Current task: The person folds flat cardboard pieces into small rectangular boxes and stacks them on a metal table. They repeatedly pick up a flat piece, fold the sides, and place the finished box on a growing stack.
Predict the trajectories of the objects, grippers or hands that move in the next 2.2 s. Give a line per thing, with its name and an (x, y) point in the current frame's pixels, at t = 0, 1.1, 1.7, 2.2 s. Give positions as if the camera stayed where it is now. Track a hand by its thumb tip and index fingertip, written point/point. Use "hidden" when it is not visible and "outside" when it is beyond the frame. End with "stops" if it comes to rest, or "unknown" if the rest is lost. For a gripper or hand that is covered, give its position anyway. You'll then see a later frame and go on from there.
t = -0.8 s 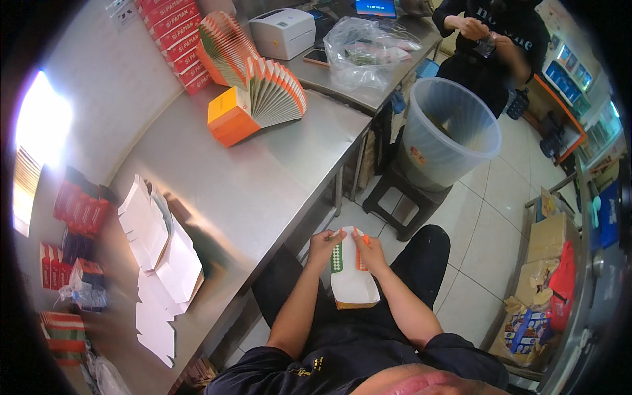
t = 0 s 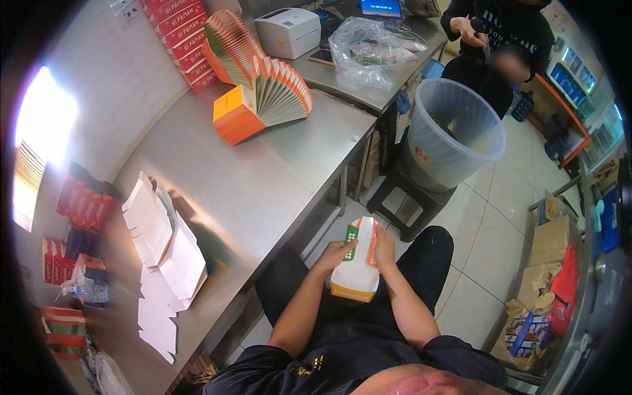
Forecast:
white cardboard food box with green and orange flaps: (357, 260) (350, 244) (360, 240) (358, 237)
left hand: (355, 239)/(358, 249) (337, 226)/(342, 239) (341, 226)/(347, 238) (343, 224)/(348, 236)
right hand: (378, 224)/(366, 234) (360, 230)/(355, 239) (489, 356)/(565, 309) outside

